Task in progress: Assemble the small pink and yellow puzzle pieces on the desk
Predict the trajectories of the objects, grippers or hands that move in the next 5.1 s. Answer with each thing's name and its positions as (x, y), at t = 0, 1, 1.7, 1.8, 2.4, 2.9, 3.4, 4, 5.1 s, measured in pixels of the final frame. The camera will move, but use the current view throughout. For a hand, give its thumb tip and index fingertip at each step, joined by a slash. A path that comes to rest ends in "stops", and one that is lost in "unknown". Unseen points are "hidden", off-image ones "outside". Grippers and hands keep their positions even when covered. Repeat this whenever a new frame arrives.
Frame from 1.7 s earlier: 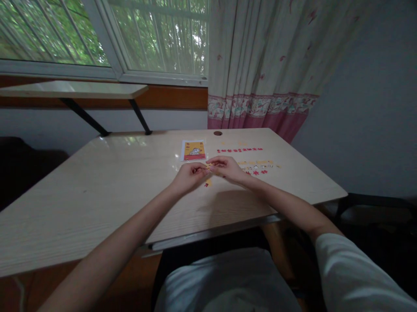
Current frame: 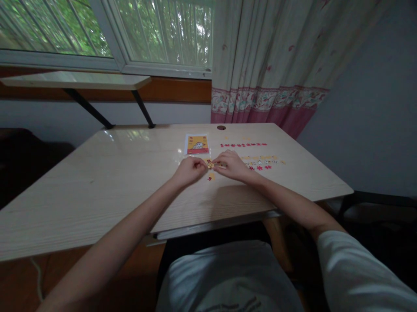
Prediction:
left hand: (205, 167)/(207, 170) (210, 181)/(207, 174) (209, 180)/(208, 175) (210, 180)/(208, 175) (210, 180)/(208, 176) (210, 178)/(207, 174) (210, 178)/(206, 173) (210, 179)/(206, 176) (210, 180)/(203, 179)
right hand: (213, 168)/(212, 164) (213, 174)/(211, 169) (213, 171)/(211, 171) (213, 172)/(211, 171) (213, 171)/(213, 170) (212, 175)/(214, 170) (214, 168)/(214, 168) (216, 167)/(215, 170) (218, 170)/(218, 173)

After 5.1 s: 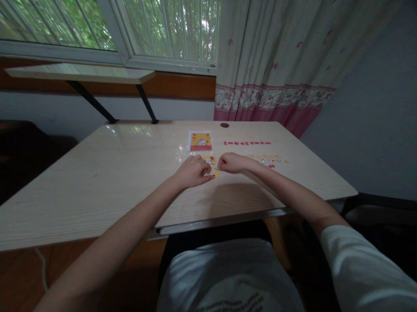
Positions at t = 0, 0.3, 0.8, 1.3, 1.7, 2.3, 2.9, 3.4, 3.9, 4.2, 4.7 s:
left hand: (213, 177)/(206, 176) (214, 178)/(206, 176) (214, 178)/(204, 178) (214, 179)/(204, 177) (214, 178)/(204, 178) (219, 197)/(219, 179) (220, 196)/(219, 180) (221, 196)/(218, 179) (223, 196)/(219, 178) (224, 191)/(219, 175) (223, 191)/(219, 176)

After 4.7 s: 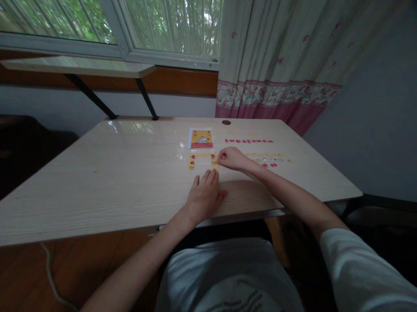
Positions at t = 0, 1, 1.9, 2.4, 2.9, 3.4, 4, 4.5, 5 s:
left hand: (223, 190)/(220, 174) (224, 190)/(219, 174) (212, 177)/(212, 167) (205, 165)/(212, 162) (206, 165)/(213, 161) (206, 165)/(213, 162) (205, 167)/(212, 165) stops

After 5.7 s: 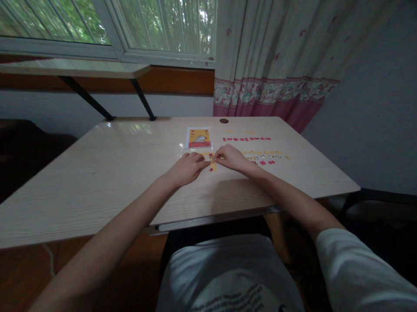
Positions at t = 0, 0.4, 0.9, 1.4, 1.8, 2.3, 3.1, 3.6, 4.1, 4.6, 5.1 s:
plain yellow puzzle piece: hidden hidden hidden hidden hidden hidden (253, 132) (253, 132) (250, 130) (216, 153) (209, 160)
left hand: (203, 167)/(210, 165) (185, 157)/(188, 152) (188, 166)/(190, 156) (190, 166)/(190, 155) (188, 163)/(188, 154) (187, 162)/(187, 154) (186, 160)/(187, 155) (186, 160)/(186, 155) (186, 161)/(188, 154) (200, 159)/(202, 160) (205, 160)/(206, 161)
right hand: (215, 159)/(214, 161) (211, 165)/(209, 158) (211, 167)/(209, 155) (211, 168)/(209, 156) (232, 143)/(229, 141) (241, 140)/(239, 141) (253, 134)/(252, 133) (254, 134)/(252, 133) (251, 132)/(249, 129) (217, 153)/(214, 152) (210, 159)/(208, 155)

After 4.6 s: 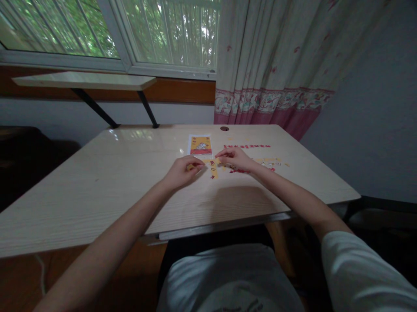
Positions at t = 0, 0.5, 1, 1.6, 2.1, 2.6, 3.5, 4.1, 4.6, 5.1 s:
plain yellow puzzle piece: (217, 160) (211, 167) (209, 169) (207, 168) (208, 165) (209, 163) (218, 170) (215, 181) stops
right hand: (218, 161)/(216, 159) (211, 167)/(210, 162) (210, 167)/(207, 165) (208, 172)/(208, 169) (209, 167)/(209, 168) (210, 166)/(210, 162) (219, 173)/(220, 169) (218, 184)/(218, 181) stops

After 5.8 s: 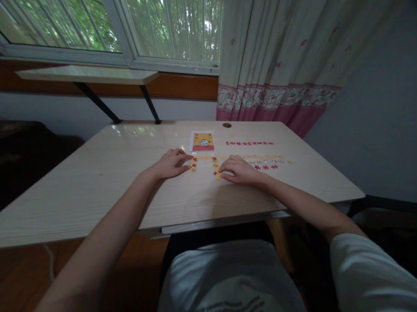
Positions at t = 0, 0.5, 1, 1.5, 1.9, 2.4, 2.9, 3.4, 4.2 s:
small yellow puzzle piece: hidden hidden hidden hidden (252, 137) (250, 138) (249, 137) (250, 136) (201, 158)
left hand: (189, 167)/(193, 158) (191, 168)/(192, 158) (191, 168)/(192, 157) (192, 168)/(192, 157) (191, 167)/(191, 157) (191, 166)/(191, 157) (190, 165)/(191, 157) (191, 165)/(191, 157) (199, 159)/(197, 161)
right hand: (222, 176)/(220, 174) (221, 174)/(220, 174) (221, 175)/(219, 174) (222, 167)/(222, 165) (253, 136)/(252, 136) (249, 140)/(251, 137) (249, 140)/(250, 140) (250, 139)/(251, 138) (200, 158)/(205, 157)

